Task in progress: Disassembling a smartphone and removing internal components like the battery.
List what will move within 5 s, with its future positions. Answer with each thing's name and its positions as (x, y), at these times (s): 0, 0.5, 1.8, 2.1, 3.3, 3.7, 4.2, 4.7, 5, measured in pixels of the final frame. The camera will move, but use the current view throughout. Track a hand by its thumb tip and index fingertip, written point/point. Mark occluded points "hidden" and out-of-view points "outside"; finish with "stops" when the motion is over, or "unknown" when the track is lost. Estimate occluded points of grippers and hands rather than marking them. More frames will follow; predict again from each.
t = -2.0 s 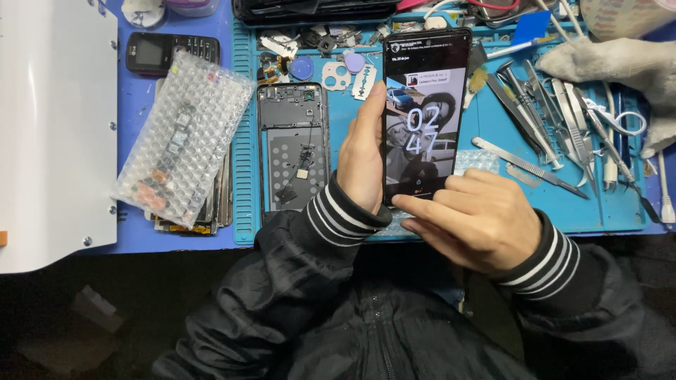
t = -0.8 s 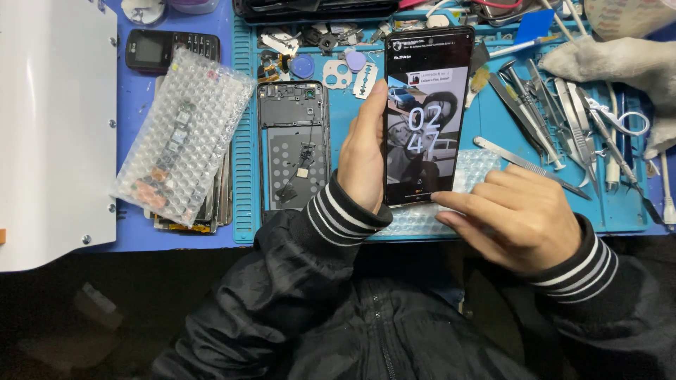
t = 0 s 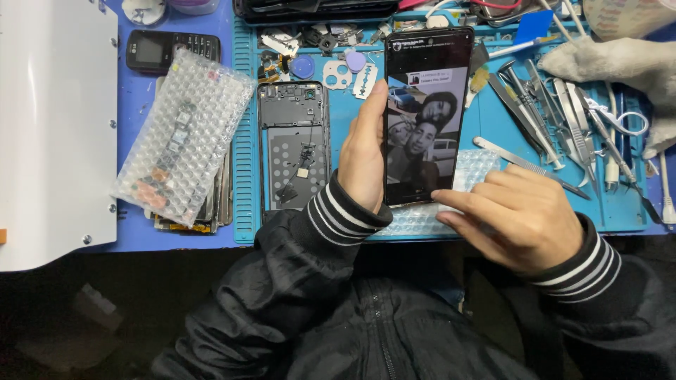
left hand: (371, 95)/(398, 82) (373, 94)/(408, 86) (370, 86)/(411, 82) (369, 88)/(404, 77) (371, 86)/(412, 81) (370, 91)/(397, 81) (370, 91)/(389, 84) (368, 92)/(390, 86) (369, 87)/(415, 93)
right hand: (446, 213)/(439, 191) (459, 197)/(459, 184) (450, 112)/(463, 28) (453, 131)/(462, 58) (426, 123)/(432, 70) (414, 118)/(422, 64) (401, 124)/(406, 68) (396, 123)/(403, 71) (399, 137)/(400, 85)

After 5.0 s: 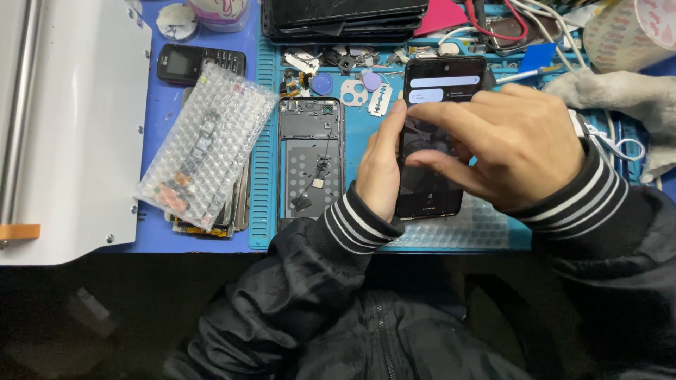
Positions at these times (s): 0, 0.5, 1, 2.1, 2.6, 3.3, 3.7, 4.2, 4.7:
left hand: (391, 108)/(432, 116) (395, 109)/(434, 109) (392, 109)/(419, 107) (396, 106)/(439, 99) (399, 104)/(443, 101) (396, 106)/(443, 103) (395, 106)/(437, 105) stops
right hand: (418, 155)/(423, 108) (418, 174)/(416, 126) (427, 180)/(427, 131) (468, 171)/(471, 125) (478, 178)/(478, 132) (474, 202)/(472, 159) (468, 196)/(471, 157) (454, 207)/(455, 159) (445, 202)/(442, 155)

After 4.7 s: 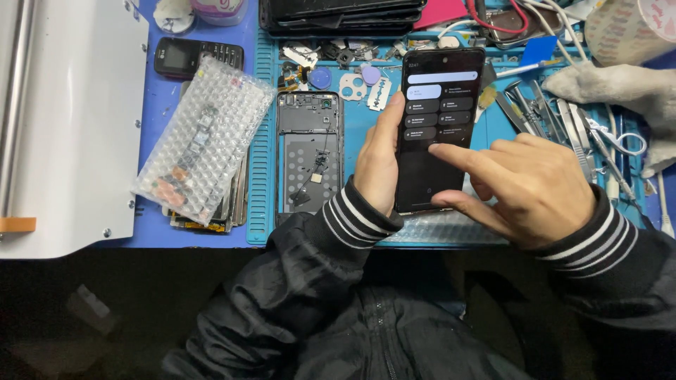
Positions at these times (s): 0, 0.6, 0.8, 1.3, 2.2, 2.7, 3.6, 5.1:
right hand: (442, 195)/(439, 148) (427, 209)/(423, 160) (422, 211)/(419, 162) (422, 221)/(416, 170) (431, 225)/(423, 178) (449, 222)/(444, 174) (471, 220)/(467, 173) (442, 239)/(438, 190)

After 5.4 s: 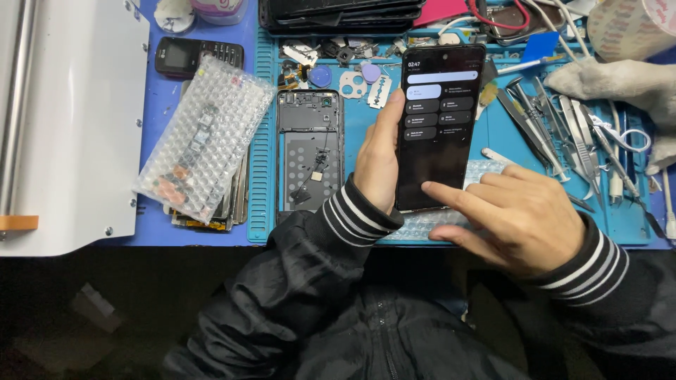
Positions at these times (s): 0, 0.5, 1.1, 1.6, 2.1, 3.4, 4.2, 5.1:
right hand: (437, 231)/(430, 183) (425, 231)/(417, 184) (421, 241)/(413, 190) (424, 240)/(417, 191) (441, 246)/(434, 197) (470, 241)/(465, 197) (443, 247)/(436, 200) (417, 247)/(410, 203)

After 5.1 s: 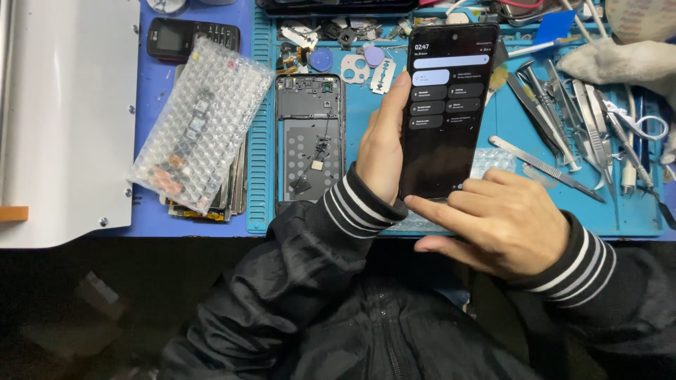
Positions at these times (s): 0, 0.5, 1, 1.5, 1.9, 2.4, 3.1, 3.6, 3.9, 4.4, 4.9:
black smartphone with exposed back: (446, 114) (446, 114) (445, 111) (447, 108) (447, 118) (446, 113) (446, 108) (449, 99) (453, 106) (489, 124) (489, 118)
left hand: (399, 80)/(444, 76) (397, 80)/(443, 72) (396, 78)/(443, 75) (400, 70)/(439, 62) (400, 74)/(440, 70) (398, 72)/(435, 68) (394, 64)/(432, 72) (392, 49)/(423, 36) (388, 75)/(428, 48) (408, 83)/(438, 61) (359, 111)/(385, 75)
right hand: (420, 240)/(412, 194) (424, 230)/(417, 184) (460, 153)/(460, 96) (511, 144)/(532, 93) (499, 150)/(503, 125) (491, 152)/(493, 137) (488, 153)/(484, 140) (556, 94)/(463, 111) (522, 104)/(439, 105) (555, 118)/(484, 98) (555, 120)/(476, 112)

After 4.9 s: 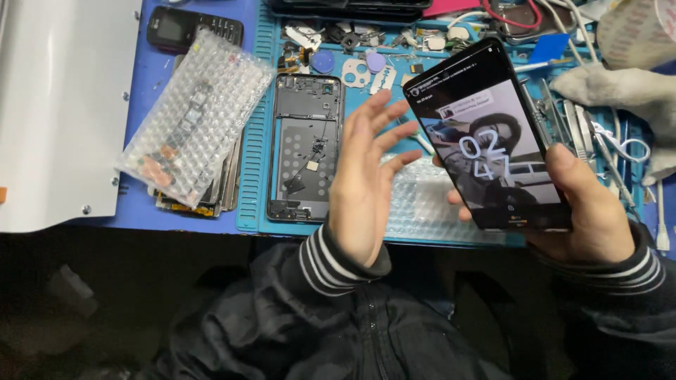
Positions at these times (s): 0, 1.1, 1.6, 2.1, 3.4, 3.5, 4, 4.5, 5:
black smartphone with exposed back: (489, 142) (451, 163) (469, 155) (532, 129) (473, 142) (466, 148) (463, 156) (462, 156) (461, 164)
left hand: (365, 126)/(391, 93) (327, 197)/(337, 140) (383, 206)/(369, 132) (414, 168)/(408, 113) (444, 118)/(462, 100) (447, 118)/(457, 89) (473, 107)/(440, 65) (487, 110)/(437, 66) (489, 129)/(428, 31)
right hand: (553, 149)/(476, 135) (458, 210)/(454, 149) (473, 209)/(480, 140) (601, 145)/(518, 103) (532, 161)/(479, 132) (510, 168)/(478, 135) (510, 167)/(466, 144) (499, 170)/(466, 150) (510, 184)/(476, 168)

